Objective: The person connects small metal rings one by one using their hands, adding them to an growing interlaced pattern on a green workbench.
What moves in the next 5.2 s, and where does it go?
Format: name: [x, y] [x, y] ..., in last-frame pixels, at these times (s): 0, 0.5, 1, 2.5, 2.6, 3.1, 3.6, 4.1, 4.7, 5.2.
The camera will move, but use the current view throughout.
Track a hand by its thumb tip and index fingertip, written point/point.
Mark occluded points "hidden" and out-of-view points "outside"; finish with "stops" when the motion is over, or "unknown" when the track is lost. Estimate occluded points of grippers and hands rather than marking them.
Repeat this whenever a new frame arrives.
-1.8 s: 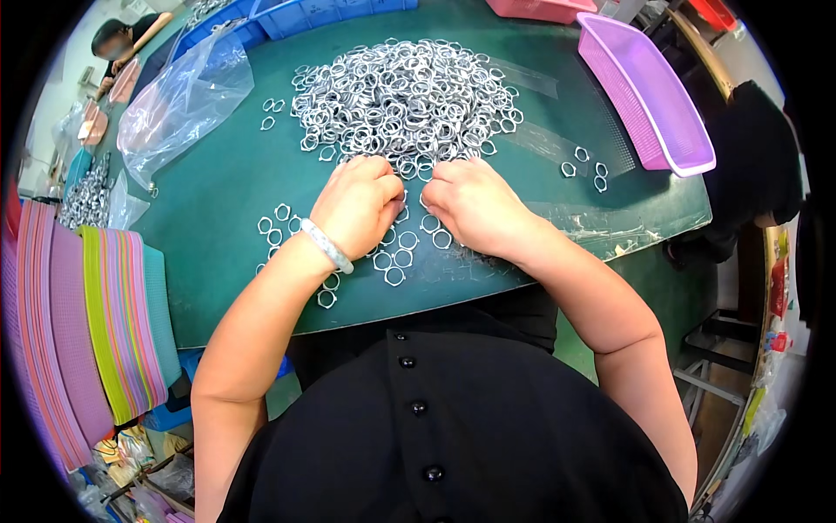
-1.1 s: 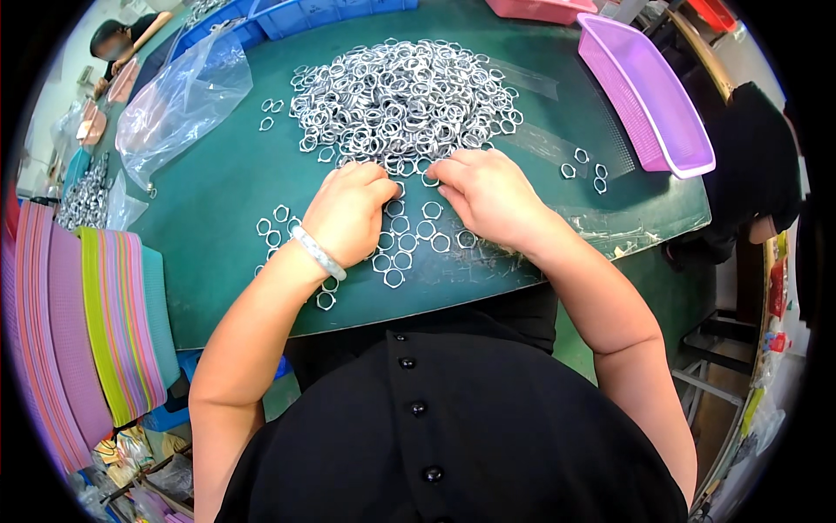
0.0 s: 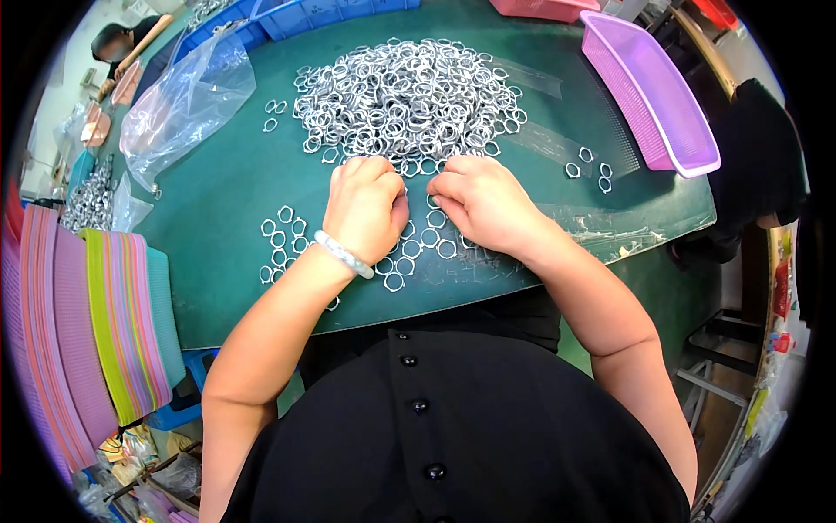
silver hexagonal ring: [393, 281] [393, 281] [393, 281] [393, 281] [393, 281] [393, 281] [393, 281] [390, 287] [374, 273] [374, 273]
silver hexagonal ring: [435, 200] [410, 201] [380, 197] [355, 207] [355, 207] [355, 207] [355, 207] [355, 207] hidden hidden
left hand: [400, 197]/[397, 193] [399, 200]/[397, 204] [359, 216]/[371, 191] [291, 259]/[293, 223] [282, 267]/[279, 230] [301, 297]/[272, 251] [323, 308]/[277, 248] [345, 310]/[295, 240] [349, 302]/[302, 230] [362, 271]/[374, 230]
right hand: [440, 199]/[440, 198] [423, 204]/[418, 190] [439, 216]/[437, 208] [479, 216]/[451, 201] [495, 214]/[469, 194] [467, 261]/[458, 214] [434, 302]/[418, 223] [396, 304]/[370, 233] [370, 211]/[348, 165] [433, 212]/[415, 199]

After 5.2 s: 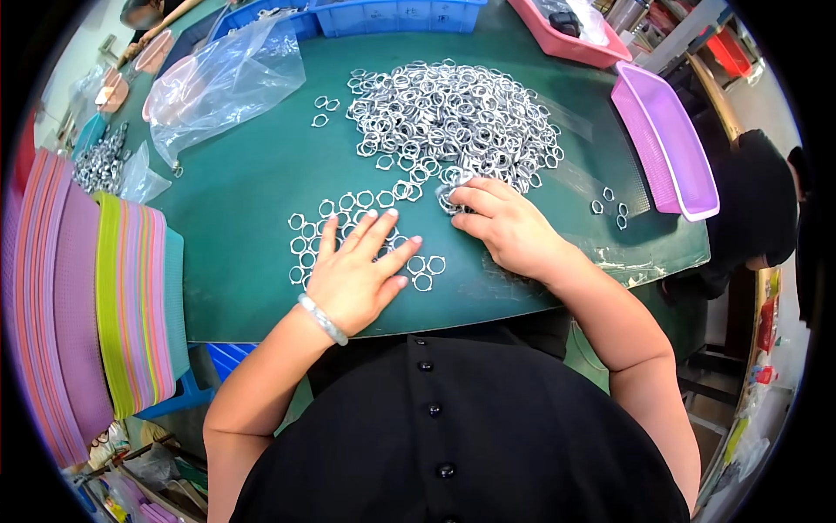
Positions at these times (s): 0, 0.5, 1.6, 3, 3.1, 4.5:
silver hexagonal ring: hidden hidden [440, 216] [434, 240] [434, 242] [442, 245]
left hand: [398, 280]/[416, 241] [394, 207]/[395, 187] [402, 237]/[406, 231] [420, 243]/[422, 235] [420, 243]/[422, 235] [429, 237]/[437, 230]
right hand: [474, 231]/[458, 216] [485, 224]/[487, 219] [452, 215]/[443, 216] [443, 240]/[445, 239] [443, 240]/[445, 241] [442, 250]/[445, 245]

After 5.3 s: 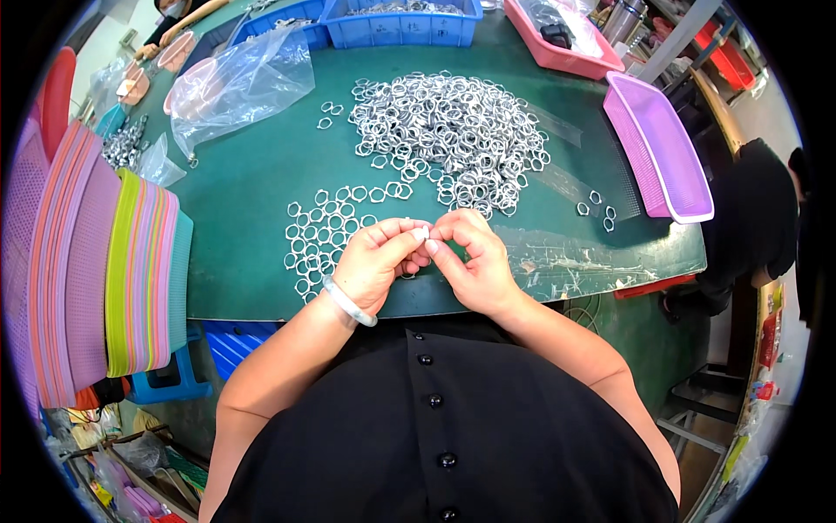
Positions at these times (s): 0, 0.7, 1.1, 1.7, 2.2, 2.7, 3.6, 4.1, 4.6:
silver hexagonal ring: [426, 233] [488, 220] [596, 237] stops
silver hexagonal ring: hidden hidden [482, 212] [479, 215] [484, 227] [463, 245] [453, 250] stops
left hand: [419, 228]/[429, 228] [408, 235]/[422, 226] [386, 250]/[396, 237] [399, 259]/[408, 246] [412, 262]/[420, 250] [440, 260]/[450, 229] [443, 252]/[446, 249] [442, 247]/[447, 248] [440, 245]/[442, 250]
right hand: [428, 246]/[433, 242] [487, 234]/[495, 228] [594, 245]/[598, 243] [486, 223]/[481, 211] [495, 230]/[492, 229] [464, 242]/[461, 250] [457, 250]/[451, 251] stops

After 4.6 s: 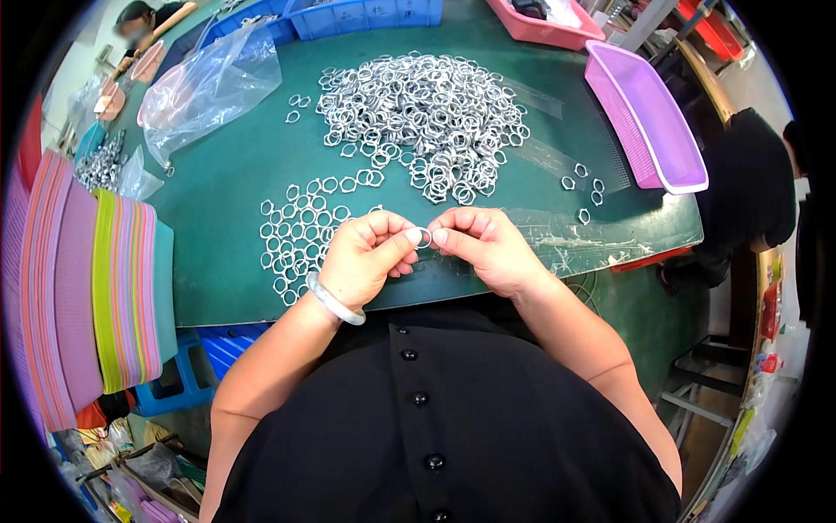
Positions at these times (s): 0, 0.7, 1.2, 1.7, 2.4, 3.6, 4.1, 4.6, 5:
silver hexagonal ring: [421, 238] [418, 243] [418, 248] [418, 252] [418, 252] [417, 240] [425, 242] [514, 205] [568, 182]
left hand: [415, 232]/[418, 236] [414, 235]/[417, 242] [415, 239]/[418, 246] [417, 243]/[417, 250] [416, 243]/[416, 252] [407, 250]/[413, 226] [415, 254]/[422, 227] [366, 253]/[371, 229] [378, 267]/[385, 246]
right hand: [432, 234]/[424, 238] [430, 237]/[423, 243] [428, 242]/[423, 249] [428, 246]/[424, 254] [428, 248]/[428, 260] [429, 252]/[426, 238] [438, 252]/[436, 240] [568, 182]/[565, 179] [499, 197]/[496, 186]

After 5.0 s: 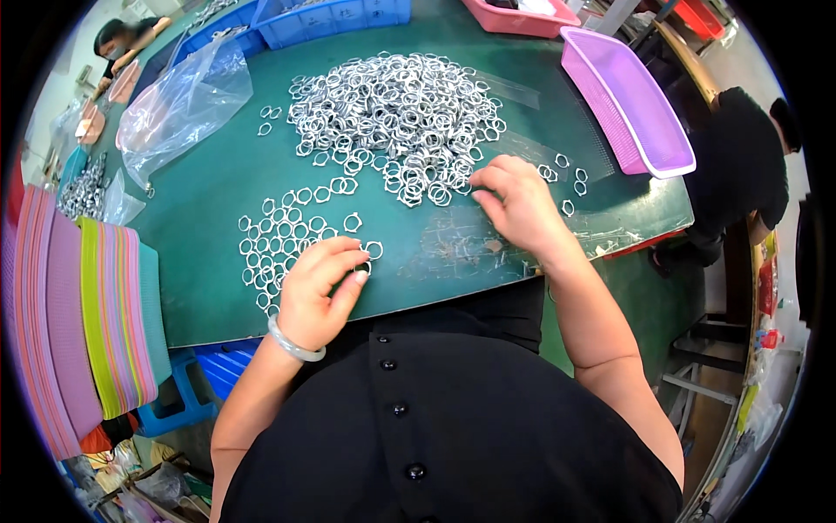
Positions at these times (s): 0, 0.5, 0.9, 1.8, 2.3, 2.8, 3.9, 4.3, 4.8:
silver hexagonal ring: [461, 186] [447, 219] [405, 262] stops
silver hexagonal ring: [440, 195] [440, 195] [439, 198] [416, 246] stops
silver hexagonal ring: hidden hidden hidden hidden hidden hidden [445, 217] [445, 217] [438, 233]
left hand: [357, 276]/[363, 254] [370, 292]/[374, 268] [371, 295]/[371, 280] [364, 308]/[367, 273] [396, 296]/[402, 257] [397, 279]/[400, 246] [397, 226]/[402, 198] [397, 223]/[391, 213] [394, 224]/[395, 213]
right hand: [477, 195]/[474, 184] [458, 228]/[448, 226] [451, 215]/[442, 205] [427, 244]/[416, 223] [442, 222]/[443, 211] [421, 221]/[422, 212] [534, 168]/[542, 166] [458, 226]/[462, 205] [449, 231]/[448, 215]

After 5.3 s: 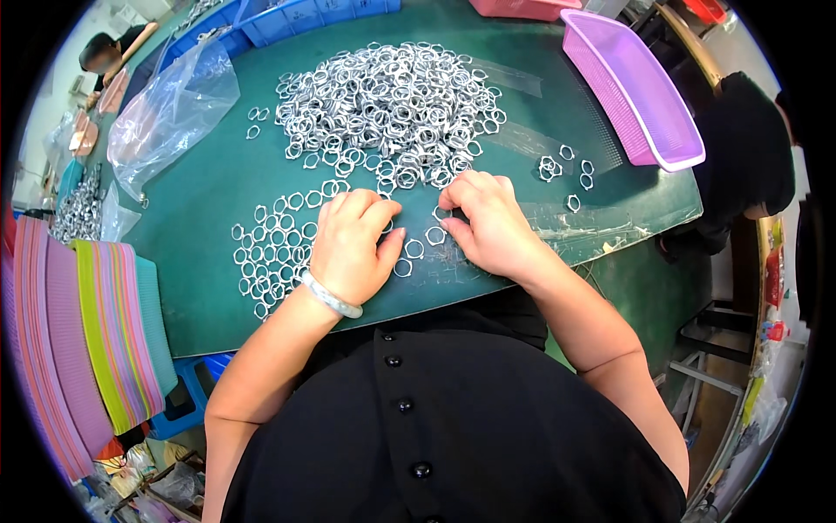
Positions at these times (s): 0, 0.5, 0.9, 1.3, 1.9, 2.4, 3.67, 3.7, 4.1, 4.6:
silver hexagonal ring: [401, 267] [401, 267] [401, 267] [401, 267] [401, 267] [401, 267] [401, 267] [401, 267] [401, 267] [323, 258]
silver hexagonal ring: [413, 248] [413, 248] [413, 248] [413, 248] [413, 248] [413, 248] [413, 248] [413, 248] [413, 248] [329, 237]
silver hexagonal ring: [443, 213] [437, 220] [422, 226] [420, 230] [457, 207] [532, 188] stops
left hand: [394, 231]/[394, 213] [404, 236]/[401, 216] [409, 236]/[407, 229] [411, 237]/[408, 232] [403, 234]/[404, 230] [368, 251]/[371, 237] [257, 301]/[252, 288] [258, 301]/[252, 288] [281, 313]/[273, 291] [307, 309]/[279, 263]
right hand: [445, 221]/[445, 206] [439, 225]/[442, 213] [425, 232]/[424, 220] [425, 231]/[424, 227] [468, 202]/[464, 204] [480, 218]/[480, 205] [430, 236]/[431, 218] [429, 238]/[429, 218] [407, 309]/[387, 250] [368, 308]/[342, 238]

